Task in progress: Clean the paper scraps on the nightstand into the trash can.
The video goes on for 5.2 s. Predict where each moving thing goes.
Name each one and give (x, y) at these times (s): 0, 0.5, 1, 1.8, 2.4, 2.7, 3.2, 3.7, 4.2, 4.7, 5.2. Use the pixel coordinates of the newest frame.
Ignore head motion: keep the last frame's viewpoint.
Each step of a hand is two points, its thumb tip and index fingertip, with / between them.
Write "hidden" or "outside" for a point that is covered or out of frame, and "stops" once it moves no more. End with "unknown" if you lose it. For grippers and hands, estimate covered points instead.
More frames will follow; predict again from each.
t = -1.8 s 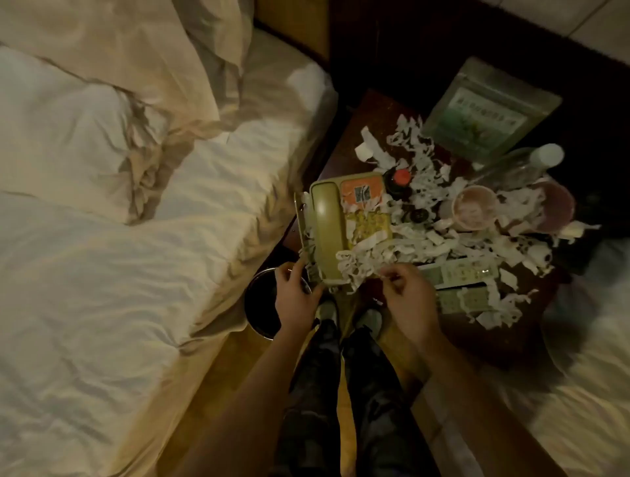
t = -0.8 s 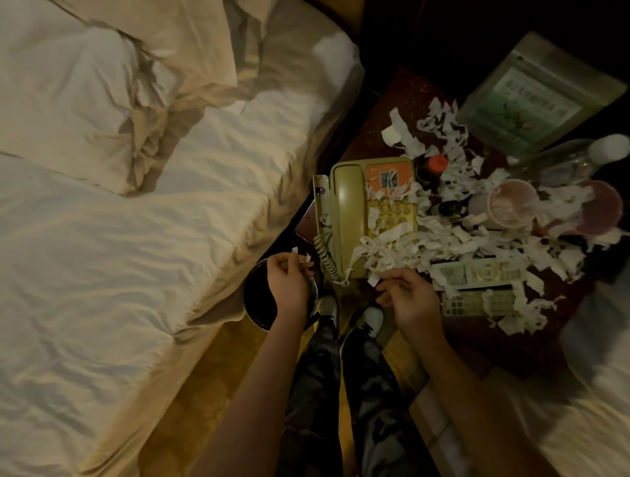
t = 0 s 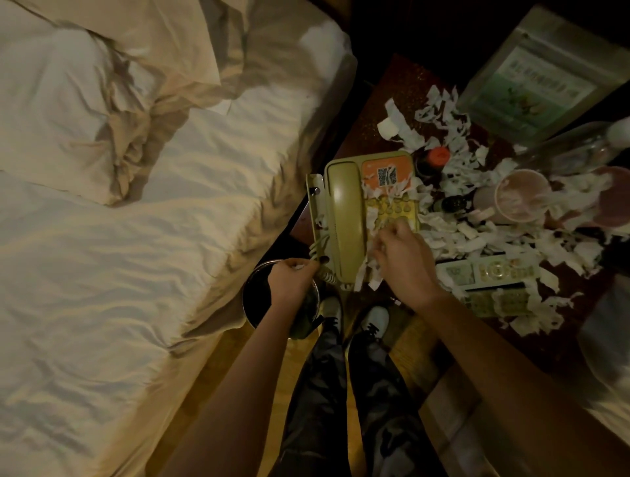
small bunch of white paper scraps: (383, 248) (383, 248) (383, 248) (383, 248) (387, 240) (391, 257) (352, 238) (361, 234) (370, 231) (379, 227) (408, 232)
clump of shredded white paper: hidden hidden hidden hidden hidden hidden (416, 251) (413, 253) (418, 237) (413, 248) (451, 255)
left hand: (318, 263)/(316, 266) (320, 260)/(317, 261) (252, 264)/(291, 256) (320, 246)/(324, 261) (359, 250)/(370, 255) (361, 227)/(397, 237) (347, 216)/(356, 232) (383, 203)/(360, 170) (382, 202)/(372, 187) (380, 232)/(389, 237) (425, 231)/(399, 261)
right hand: (373, 248)/(376, 246) (364, 222)/(353, 213) (327, 237)/(331, 230) (402, 248)/(394, 233) (405, 237)/(401, 227) (416, 256)/(408, 242) (452, 238)/(430, 232) (402, 190)/(399, 170) (438, 228)/(435, 218) (408, 256)/(431, 233) (470, 263)/(470, 255)

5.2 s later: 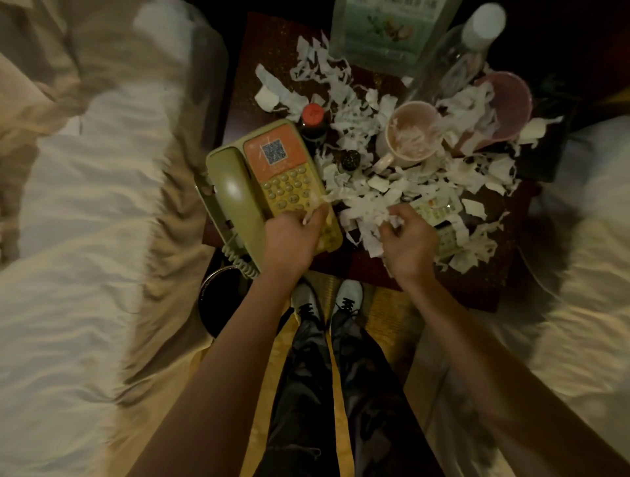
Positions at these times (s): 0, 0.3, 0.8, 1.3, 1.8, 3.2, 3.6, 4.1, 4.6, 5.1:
small bunch of white paper scraps: (315, 205) (338, 209) (370, 216) (340, 206) (236, 279) (225, 300) (225, 300) hidden hidden hidden
clump of shredded white paper: (372, 214) (380, 218) (390, 215) (429, 213) (300, 258) (237, 299) (237, 299) hidden hidden hidden
left hand: (324, 200)/(309, 239) (330, 200)/(326, 205) (358, 206)/(365, 195) (325, 204)/(322, 195) (217, 281)/(225, 284) (181, 318)/(206, 316) (210, 339)/(212, 322) (204, 323)/(212, 330) (223, 339)/(216, 319) (194, 324)/(213, 319)
right hand: (386, 218)/(386, 209) (412, 226)/(409, 191) (402, 222)/(390, 199) (428, 212)/(427, 195) (290, 266)/(289, 257) (236, 295)/(243, 301) (234, 332)/(235, 318) (270, 326)/(271, 330) (294, 310)/(285, 315) (270, 322)/(262, 327)

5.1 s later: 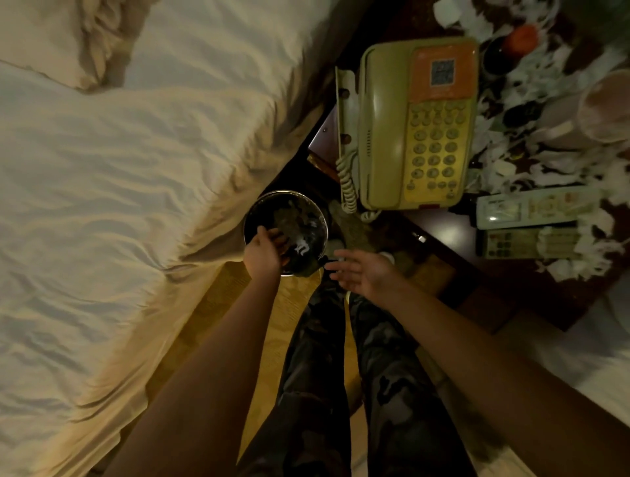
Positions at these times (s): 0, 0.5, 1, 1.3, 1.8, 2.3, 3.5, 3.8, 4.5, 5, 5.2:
wad of torn white paper strips: (517, 169) (517, 169) (517, 169) (517, 169) (517, 169) (517, 169) (517, 169) (517, 169) (580, 167) (574, 166) (557, 166)
left hand: (262, 228)/(279, 232) (359, 253)/(364, 251) (486, 232)/(497, 219) (517, 217)/(519, 215) (528, 232)/(534, 231) (573, 241)/(590, 248) (573, 235)/(589, 243) (557, 192)/(576, 199) (575, 171)/(557, 151) (538, 169)/(533, 165) (541, 169)/(529, 166)
right hand: (346, 254)/(332, 256) (407, 255)/(402, 257) (549, 243)/(612, 242) (548, 235)/(583, 232) (547, 246)/(560, 242) (559, 281)/(571, 245) (589, 285)/(604, 251) (550, 266)/(563, 264) (602, 226)/(607, 224) (625, 179)/outside (594, 167)/(594, 173)

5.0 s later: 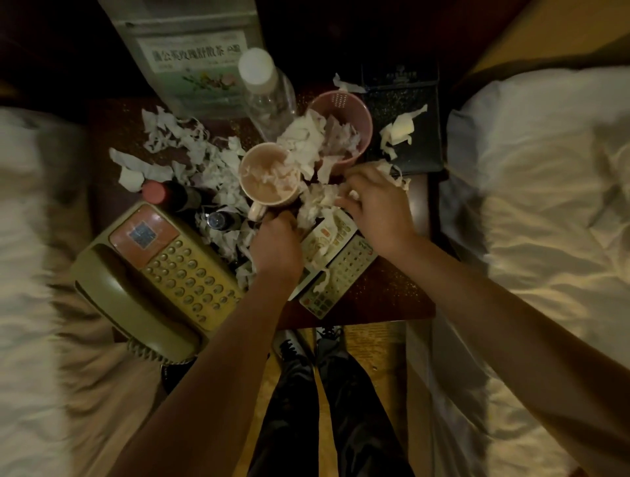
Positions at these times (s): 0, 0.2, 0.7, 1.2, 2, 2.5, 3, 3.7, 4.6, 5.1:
wad of torn white paper strips: (315, 203) (310, 207) (299, 212) (278, 244) (259, 235) (258, 245) (231, 293) (191, 399) (201, 369) (201, 369)
left hand: (290, 226)/(290, 222) (290, 226)/(286, 226) (282, 229)/(285, 218) (267, 260)/(255, 240) (227, 246)/(218, 228) (223, 271)/(225, 256) (191, 317)/(188, 307) (150, 425)/(151, 416) (159, 437)/(154, 402) (146, 419)/(149, 407)
right hand: (337, 201)/(344, 196) (323, 198)/(333, 196) (341, 208)/(342, 202) (312, 206)/(313, 201) (266, 245)/(256, 219) (255, 248)/(256, 236) (213, 302)/(216, 294) (172, 404)/(179, 393) (193, 404)/(188, 404) (198, 395)/(190, 403)

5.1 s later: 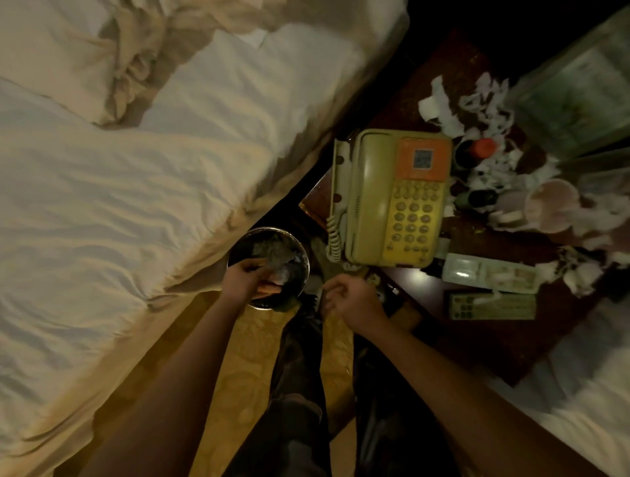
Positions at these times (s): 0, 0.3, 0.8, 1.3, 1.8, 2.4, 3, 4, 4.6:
bunch of long white paper shreds: (492, 128) (492, 128) (492, 128) (492, 128) (492, 128) (479, 132) (458, 116) (479, 108) (367, 219)
left hand: (268, 270)/(268, 263) (332, 252)/(340, 249) (458, 232)/(446, 198) (455, 202)/(447, 184) (454, 204)/(447, 199) (465, 183)/(465, 174) (447, 100)/(437, 98) (468, 82)/(458, 76) (345, 218)/(356, 222)
right hand: (337, 292)/(324, 292) (411, 264)/(404, 262) (507, 224)/(497, 220) (562, 209)/(546, 204) (554, 183)/(540, 163) (500, 174)/(485, 163) (470, 141)/(488, 81) (517, 108)/(525, 111) (384, 214)/(384, 197)

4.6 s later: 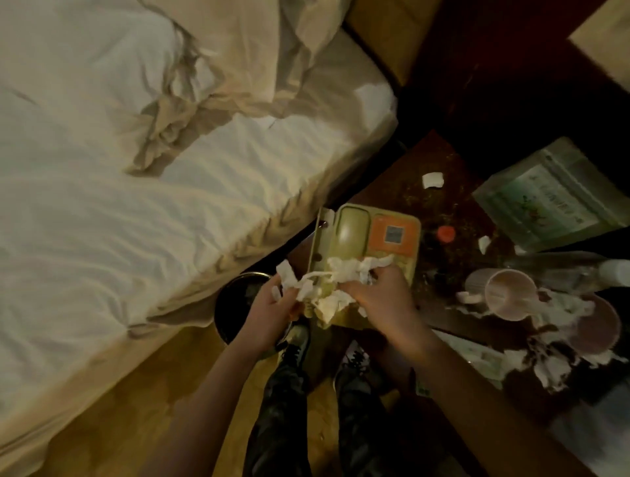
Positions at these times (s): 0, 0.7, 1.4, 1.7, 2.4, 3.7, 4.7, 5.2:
yellow-green corded telephone: (369, 251) (369, 251) (369, 251) (369, 251) (369, 251) (362, 267) (361, 256) (367, 260)
bunch of long white paper shreds: (333, 282) (254, 332) (255, 328) (262, 313) (262, 313) (262, 313) hidden hidden
left hand: (303, 280)/(312, 285) (231, 335)/(227, 346) (223, 334)/(230, 328) (232, 327)/(241, 324) (187, 346)/(204, 340) (356, 306)/(305, 277) (375, 212)/(378, 200) (428, 179)/(429, 156)
right hand: (337, 281)/(340, 267) (254, 331)/(261, 326) (252, 351)/(241, 334) (266, 362)/(247, 343) (243, 353)/(246, 337) (399, 313)/(395, 286) (414, 284)/(415, 284) (512, 240)/(495, 235)

